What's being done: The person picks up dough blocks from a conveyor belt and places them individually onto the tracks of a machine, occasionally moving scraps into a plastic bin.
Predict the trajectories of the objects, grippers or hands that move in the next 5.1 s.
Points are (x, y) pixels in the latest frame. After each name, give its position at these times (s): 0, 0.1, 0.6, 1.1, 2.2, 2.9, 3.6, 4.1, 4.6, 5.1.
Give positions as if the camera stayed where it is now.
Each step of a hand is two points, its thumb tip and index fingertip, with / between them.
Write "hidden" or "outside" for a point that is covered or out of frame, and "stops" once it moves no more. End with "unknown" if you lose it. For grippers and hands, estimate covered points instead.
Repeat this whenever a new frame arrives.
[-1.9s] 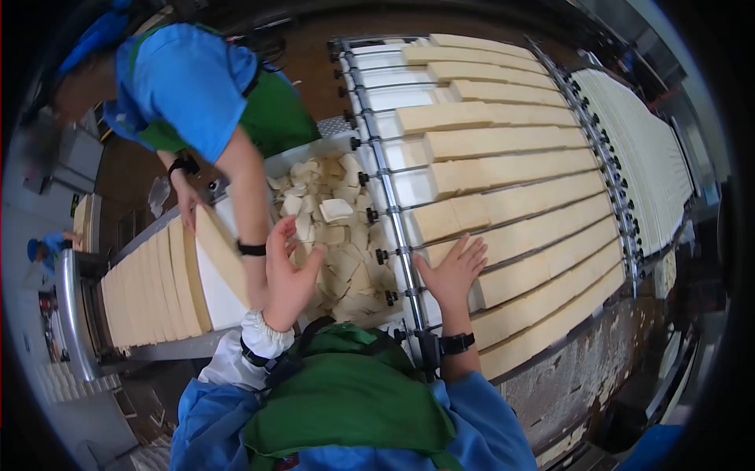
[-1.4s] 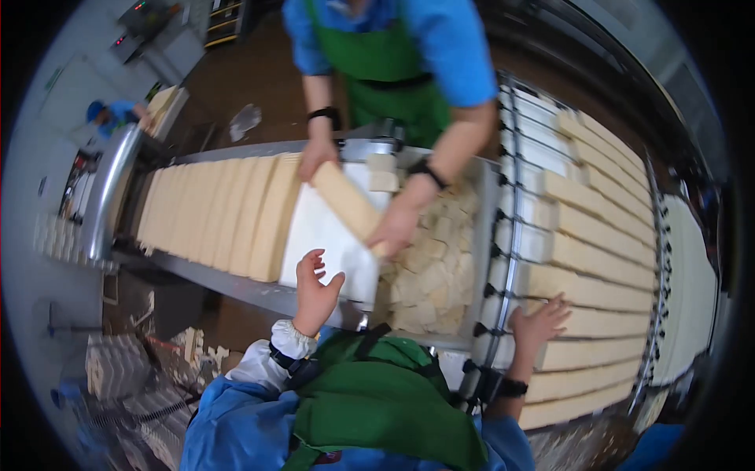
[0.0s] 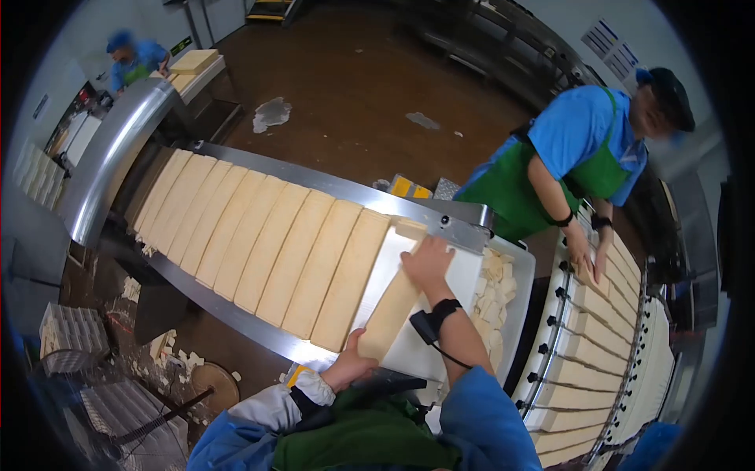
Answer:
long dough block: (394, 306) (416, 314) (426, 345) (527, 415) (526, 424) (521, 450) (532, 446) (538, 445) (533, 441) hidden
long dough block: hidden hidden hidden hidden hidden hidden (448, 340) (448, 340) (448, 340) (396, 299)
dough scrap: hidden hidden hidden hidden hidden hidden (514, 443) (527, 422) hidden hidden
left hand: (378, 362)/(365, 333) (383, 363)/(375, 327) (388, 356)/(390, 322) (493, 431)/(513, 396) (514, 426)/(515, 411) (511, 453)/(518, 440) (514, 446)/(521, 433) (529, 423)/(536, 404) (469, 372)/(470, 351) (368, 365)/(348, 340)
right hand: (407, 255)/(429, 242) (441, 270)/(464, 260) (462, 357)/(473, 339) (545, 429)/(562, 412) (532, 431)/(537, 430) (531, 452)/(536, 449) (528, 457)/(540, 451) (522, 453)/(527, 447) (514, 445)/(540, 434) (465, 354)/(480, 330)

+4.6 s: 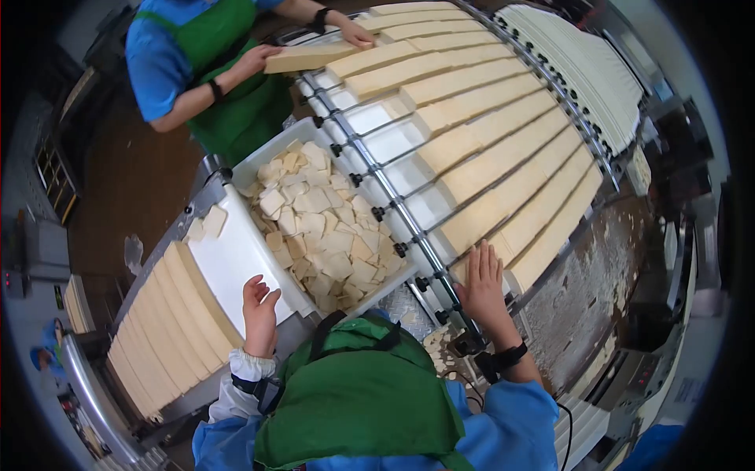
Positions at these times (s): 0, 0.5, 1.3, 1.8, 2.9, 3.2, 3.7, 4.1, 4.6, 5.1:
long dough block: (206, 300) (189, 303) (185, 307) (228, 282) (359, 135) (359, 136) (343, 150) (430, 195) stops
left hand: (279, 291)/(264, 275) (245, 351)/(222, 348) (229, 346)/(215, 337) (253, 330)/(225, 312) (335, 155)/(295, 129) (320, 153)/(297, 150) (309, 175)/(306, 167) (399, 219)/(388, 202) (411, 212)/(396, 196) (395, 220)/(381, 201)
right hand: (460, 284)/(475, 248) (258, 284)/(248, 254) (177, 270)/(173, 249) (260, 258)/(248, 207) (382, 136)/(403, 108) (367, 152)/(383, 142) (356, 154)/(373, 127) (438, 197)/(449, 179) (432, 206)/(437, 186) (419, 214)/(421, 181)

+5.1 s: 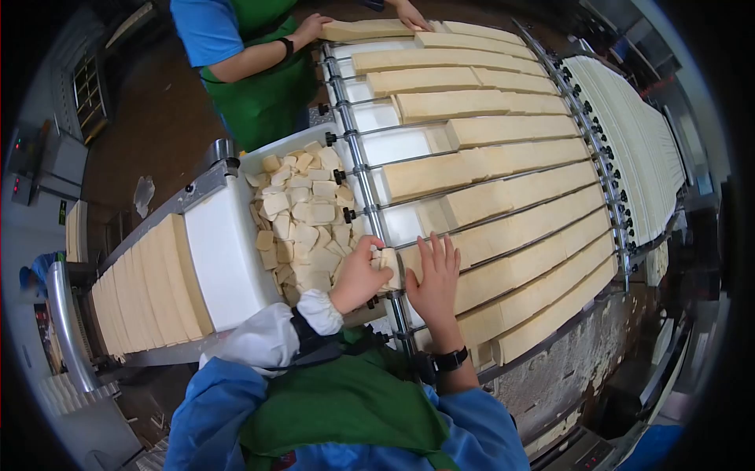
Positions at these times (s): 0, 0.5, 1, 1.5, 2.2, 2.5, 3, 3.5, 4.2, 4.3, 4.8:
long dough block: (188, 277) (188, 277) (182, 278) (187, 281) (231, 278) (255, 281) (342, 240) (348, 237) (350, 236) (340, 239) (345, 271)
left hand: (385, 269)/(378, 244) (225, 306)/(203, 293) (207, 341)/(191, 324) (201, 340)/(194, 317) (223, 324)/(203, 296) (232, 309)/(215, 286) (277, 286)/(264, 236) (292, 282)/(278, 227) (316, 248)/(299, 219) (305, 246)/(296, 224) (303, 292)/(305, 259)
right hand: (412, 270)/(424, 238) (313, 275)/(315, 243) (172, 257)/(165, 233) (167, 246)/(170, 221) (256, 274)/(243, 236) (287, 274)/(280, 249) (392, 216)/(414, 199) (407, 197)/(437, 211) (364, 246)/(386, 240) (360, 246)/(383, 239) (364, 279)/(390, 255)

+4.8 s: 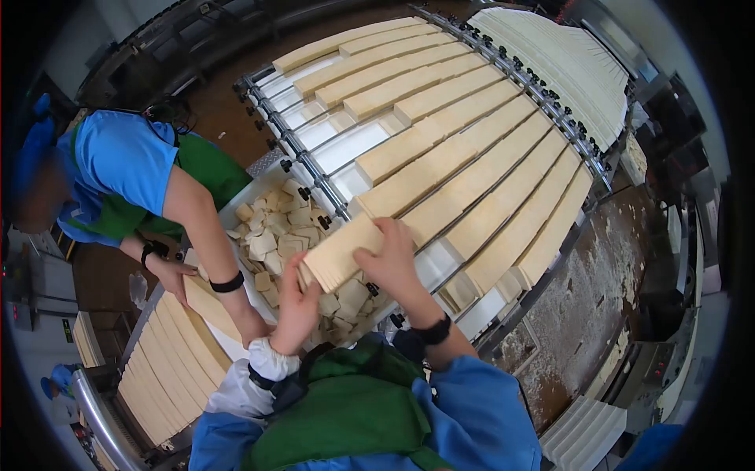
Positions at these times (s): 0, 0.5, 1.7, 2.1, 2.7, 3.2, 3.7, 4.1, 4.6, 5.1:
long dough block: (344, 252) (424, 273) hidden hidden hidden hidden hidden hidden hidden hidden
long dough block: (195, 337) (195, 337) (195, 337) (195, 337) (192, 340) (196, 342) (216, 320) (242, 315) (444, 381) (459, 366)
left hand: (315, 283)/(306, 253) (403, 300)/(398, 273) (259, 341)/(246, 328) (257, 351)/(241, 339) (242, 377)/(224, 368) (239, 378)/(228, 366) (245, 359)/(221, 347) (249, 350)/(225, 333) (407, 424)/(406, 383) (422, 414)/(421, 382)
right hand: (363, 250)/(377, 222) (438, 274)/(449, 251) (357, 220)/(364, 189) (364, 218)/(370, 177) (185, 310)/(171, 292) (178, 304)/(172, 282) (232, 288)/(216, 253) (282, 292)/(263, 271) (490, 352)/(486, 321) (482, 296)/(503, 297)

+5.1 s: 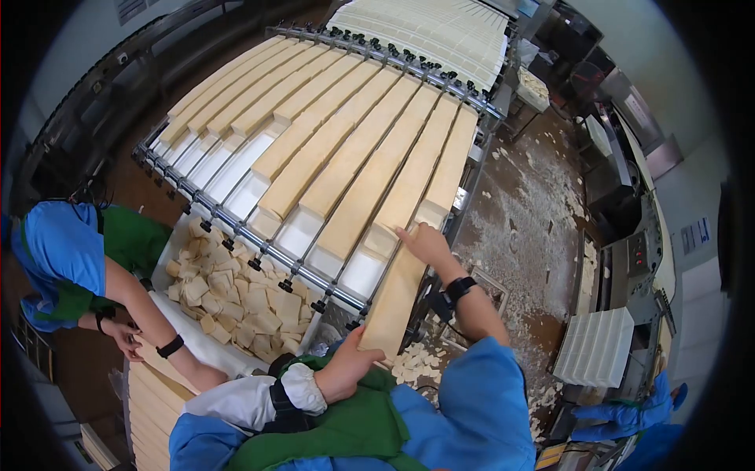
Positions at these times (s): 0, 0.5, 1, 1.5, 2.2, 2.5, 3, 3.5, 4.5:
long dough block: (396, 297) (403, 283) (410, 253) (406, 255) (393, 257) (369, 264) hidden hidden hidden
long dough block: hidden hidden (172, 372) (172, 372) (172, 372) (172, 372) (167, 378) (171, 375) (175, 299)
dough scrap: hidden hidden (379, 303) (380, 324) hidden hidden hidden hidden hidden
left hand: (384, 355)/(372, 330) (389, 341)/(379, 315) (388, 309)/(372, 296) (375, 325)/(370, 301) (242, 355)/(228, 336) (224, 396)/(206, 386) (215, 415)/(200, 405) (214, 407)/(202, 402) (203, 346)/(180, 340)
right hand: (397, 235)/(421, 232) (408, 221)/(425, 211) (388, 296)/(384, 284) (387, 312)/(372, 300) (395, 317)/(374, 305) (333, 319)/(319, 311) (151, 364)/(135, 349) (146, 355)/(136, 337) (192, 256)/(174, 249)

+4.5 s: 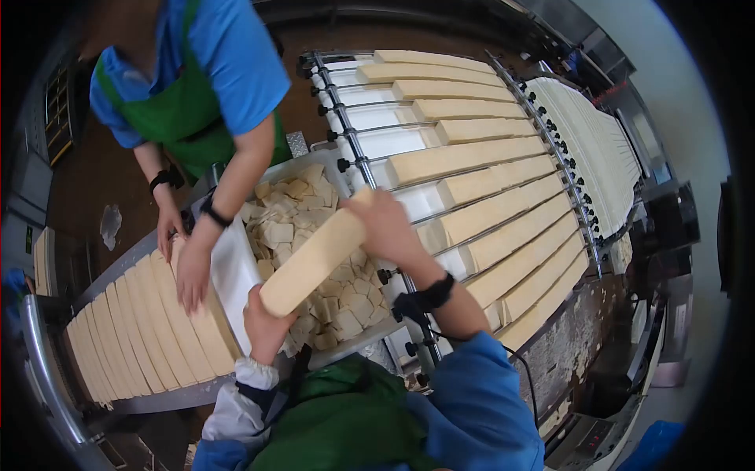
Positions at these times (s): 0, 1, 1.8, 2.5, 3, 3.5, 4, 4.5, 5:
long dough block: (316, 258) (407, 199) (410, 228) (461, 267) (461, 270) (448, 287) hidden hidden hidden
long dough block: hidden (185, 313) (185, 313) (185, 313) (185, 313) (185, 313) (190, 315) (191, 314) (245, 313)
left hand: (295, 311)/(267, 286) (366, 206)/(330, 183) (350, 246)/(345, 231) (427, 284)/(430, 279) (420, 284)/(417, 278) (251, 353)/(226, 344) (219, 380)/(194, 361) (210, 376)/(194, 356) (230, 362)/(206, 334)
right hand: (360, 227)/(345, 205) (408, 202)/(425, 191) (413, 234)/(424, 213) (461, 270)/(476, 253) (444, 285)/(456, 266) (310, 309)/(303, 287) (160, 289)/(152, 263) (156, 286)/(157, 257) (264, 311)/(246, 270)

